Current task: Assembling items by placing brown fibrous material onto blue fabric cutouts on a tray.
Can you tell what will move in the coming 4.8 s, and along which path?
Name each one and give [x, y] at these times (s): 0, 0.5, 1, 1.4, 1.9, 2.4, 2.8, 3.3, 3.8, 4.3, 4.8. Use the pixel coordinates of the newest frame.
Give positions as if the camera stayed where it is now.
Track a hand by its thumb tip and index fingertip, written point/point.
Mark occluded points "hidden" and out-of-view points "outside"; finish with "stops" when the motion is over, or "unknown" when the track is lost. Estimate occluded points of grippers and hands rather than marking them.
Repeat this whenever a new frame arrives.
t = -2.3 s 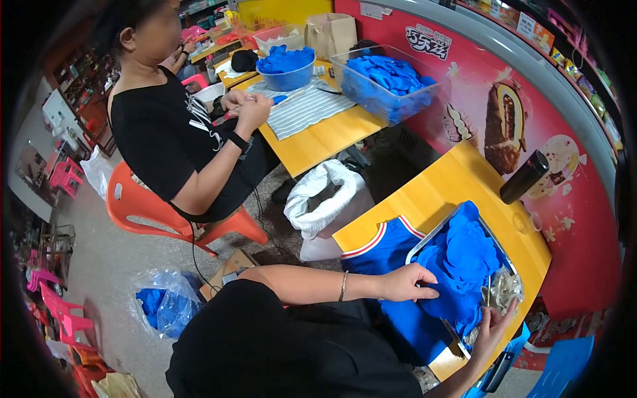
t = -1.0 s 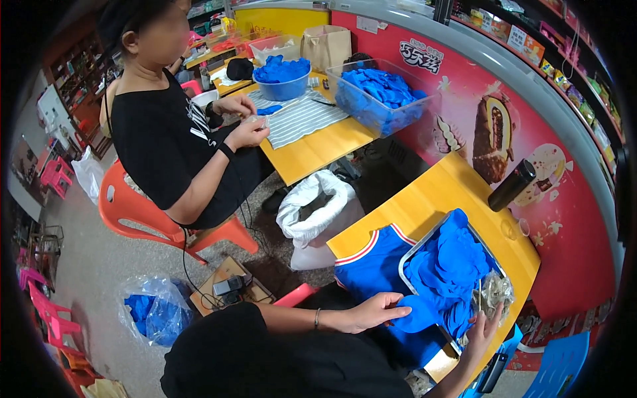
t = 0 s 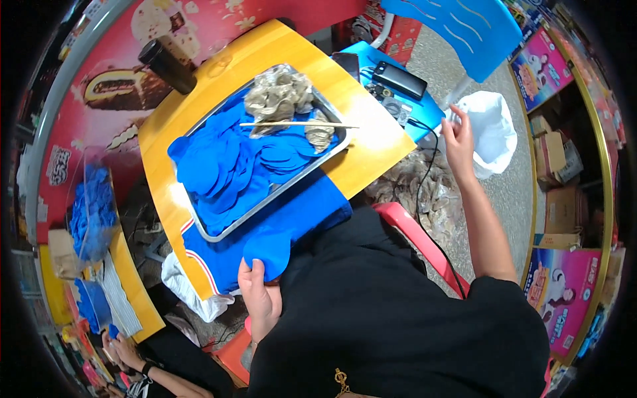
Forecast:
blue fabric cutout: [268, 253] [266, 254] [270, 249] [261, 243] [254, 225] [256, 221] [235, 232] [226, 241] [240, 234] [249, 219] [238, 219]
left hand: [257, 258]/[257, 241] [255, 260]/[255, 242] [264, 259]/[264, 244] [256, 254]/[257, 238] [247, 241]/[252, 231] [266, 239]/[264, 249] [259, 230]/[254, 231] [252, 240]/[245, 242] [258, 237]/[254, 235] [248, 231]/[244, 231] [243, 226]/[239, 224]
right hand: [441, 121]/[450, 106] [441, 190]/[453, 170] [437, 159]/[438, 151] [336, 194]/[328, 193] [256, 208]/[253, 205] [252, 204]/[254, 191] [258, 253]/[258, 221] [258, 248]/[256, 236] [256, 243]/[257, 228] [261, 219]/[258, 213] [265, 165]/[261, 131]

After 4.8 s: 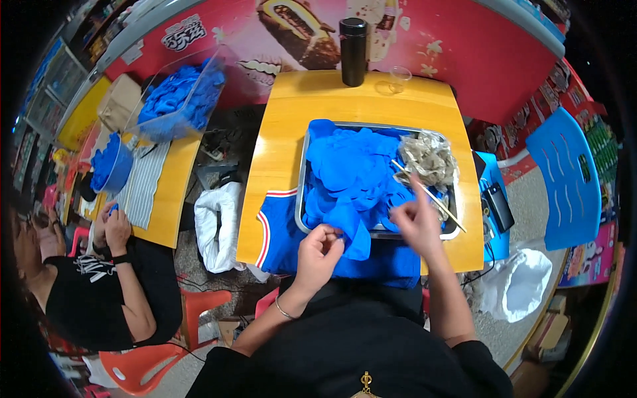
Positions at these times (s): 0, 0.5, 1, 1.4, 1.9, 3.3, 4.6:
blue fabric cutout: [349, 229] [360, 221] [359, 231] [361, 233] [342, 233] [339, 234] [326, 224]
left hand: [348, 237]/[347, 233] [365, 241]/[359, 239] [369, 242]/[358, 245] [367, 251]/[356, 251] [349, 243]/[337, 228] [345, 244]/[333, 222] [340, 233]/[334, 215]
right hand: [399, 207]/[414, 180] [358, 251]/[370, 230] [358, 262]/[368, 238] [367, 249]/[376, 243] [358, 246]/[368, 235] [353, 258]/[361, 240] [363, 228]/[361, 222]

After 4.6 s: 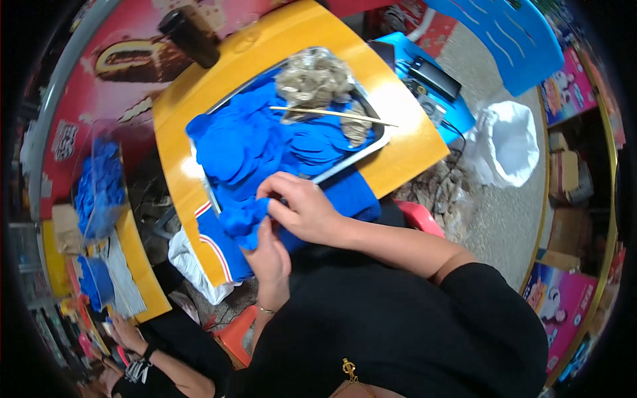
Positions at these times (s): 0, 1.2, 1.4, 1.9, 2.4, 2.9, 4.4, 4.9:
blue fabric cutout: [244, 219] [234, 223] [246, 222] [254, 214] [263, 216] [269, 210] [270, 217] [286, 224]
left hand: [267, 216]/[252, 202] [258, 223]/[246, 212] [269, 213]/[253, 203] [268, 216]/[264, 203] [260, 217]/[251, 209] [278, 213]/[276, 214] [272, 216]/[259, 210] [277, 218]/[279, 214]
right hand: [275, 201]/[271, 196] [269, 229]/[270, 222] [276, 218]/[281, 209] [275, 202]/[271, 197] [274, 213]/[275, 210] [269, 192]/[268, 190] [271, 203]/[276, 197] [275, 203]/[281, 201]

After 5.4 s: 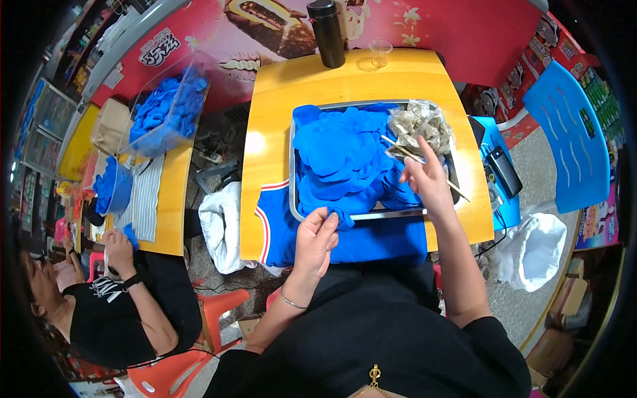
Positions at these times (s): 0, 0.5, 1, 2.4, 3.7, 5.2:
blue fabric cutout: [340, 218] [343, 218] [345, 218] [347, 231] [353, 230] [366, 246]
left hand: [339, 215]/[338, 213] [345, 220]/[345, 217] [348, 220]/[349, 215] [337, 220]/[348, 213] [338, 245]/[351, 222] [367, 264]/[357, 256]
right hand: [409, 160]/[418, 139] [364, 210]/[370, 172] [360, 226]/[353, 207] [366, 222]/[370, 208] [363, 242]/[361, 223] [355, 217]/[349, 218]

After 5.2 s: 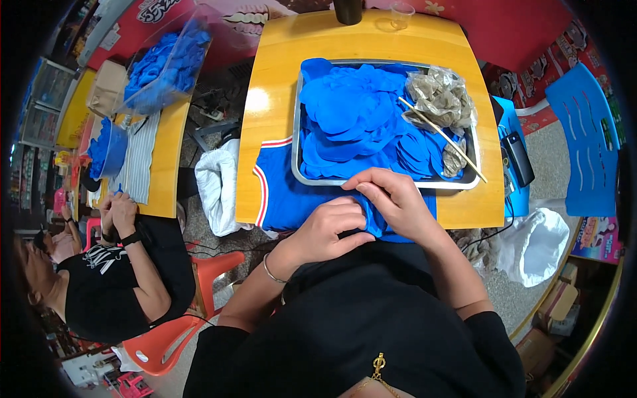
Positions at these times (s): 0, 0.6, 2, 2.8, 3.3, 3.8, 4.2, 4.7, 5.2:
blue fabric cutout: [372, 217] [371, 218] [371, 220] [375, 162] [352, 169] [328, 152] [343, 168] [341, 167] [332, 174]
wooden stick: [444, 137] [444, 137] [444, 137] [423, 143] [399, 149] [392, 177] [392, 186] [377, 184] [371, 186]
left hand: [372, 236]/[361, 227] [370, 232]/[378, 221] [361, 223]/[378, 219] [367, 194]/[377, 187] [350, 164]/[352, 155] [294, 144]/[319, 134] [340, 165]/[337, 143] [356, 175]/[347, 154] [329, 166]/[336, 162]
right hand: [364, 183]/[356, 183] [366, 181]/[362, 179] [387, 180]/[388, 174] [392, 175]/[398, 156] [405, 173]/[396, 153] [414, 184]/[401, 158] [398, 189]/[383, 165] [377, 192]/[370, 178] [373, 190]/[365, 174]

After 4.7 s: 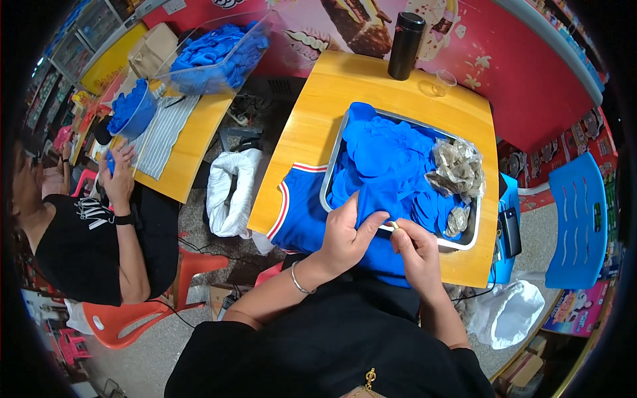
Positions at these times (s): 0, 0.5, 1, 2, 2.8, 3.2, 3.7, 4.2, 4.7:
blue fabric cutout: [376, 205] [370, 209] [365, 215] [362, 219] [368, 223] [367, 232] [374, 225] [372, 216] [371, 223]
wooden stick: [395, 227] [391, 227] [391, 226] [390, 226] [388, 234] [387, 249] [391, 239] stops
left hand: [388, 215]/[384, 196] [372, 202]/[373, 200] [374, 211]/[372, 192] [369, 217]/[379, 200] [380, 208]/[389, 208] [379, 200]/[388, 213] [383, 225]/[378, 210] [383, 220]/[386, 202] [378, 216]/[383, 196]
right hand: [394, 233]/[391, 220] [391, 230]/[389, 215] [398, 227]/[392, 214] [395, 232]/[391, 217] [396, 234]/[394, 225] [394, 249]/[386, 241] [395, 243]/[386, 237] [392, 241]/[382, 232] [394, 241]/[388, 227]

